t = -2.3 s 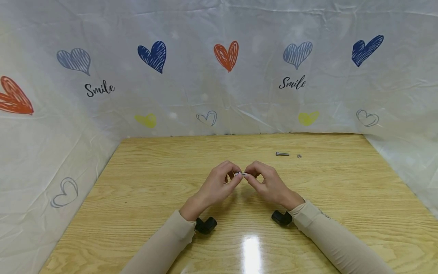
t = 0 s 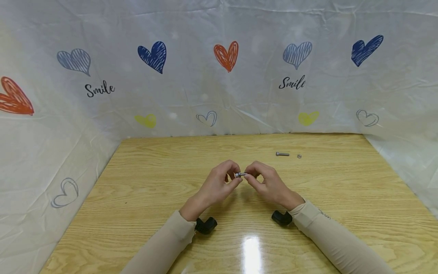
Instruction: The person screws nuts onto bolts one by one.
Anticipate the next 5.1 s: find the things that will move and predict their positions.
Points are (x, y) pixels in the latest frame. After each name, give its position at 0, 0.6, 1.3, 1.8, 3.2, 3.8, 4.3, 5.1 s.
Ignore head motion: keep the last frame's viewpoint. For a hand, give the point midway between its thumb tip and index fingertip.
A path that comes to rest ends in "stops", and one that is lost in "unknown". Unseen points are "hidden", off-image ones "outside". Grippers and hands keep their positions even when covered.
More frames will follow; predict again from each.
silver bolt: (241, 174) (241, 175) (241, 176) (241, 175) (239, 164) (234, 157) (233, 153) (231, 154)
silver hex nut: (239, 175) (239, 175) (239, 176) (239, 175) (237, 164) (233, 157) (231, 153) (230, 154)
left hand: (228, 175) (228, 175) (227, 176) (226, 177) (223, 165) (220, 158) (219, 154) (217, 155)
right hand: (231, 175) (231, 175) (230, 176) (230, 176) (228, 165) (224, 157) (223, 153) (222, 153)

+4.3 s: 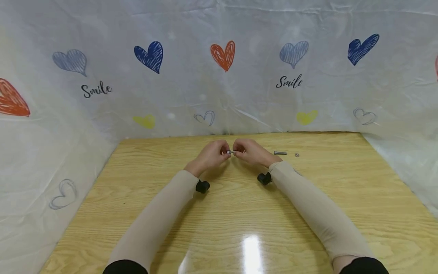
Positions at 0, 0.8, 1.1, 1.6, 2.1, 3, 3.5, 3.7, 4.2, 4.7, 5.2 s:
left hand: (217, 154) (215, 154) (214, 154) (214, 154) (213, 154) (221, 155) (231, 157) (234, 157) (242, 158) (252, 157) (257, 153)
right hand: (221, 153) (220, 153) (220, 153) (219, 154) (218, 153) (224, 153) (232, 156) (237, 156) (250, 157) (264, 155) (275, 152)

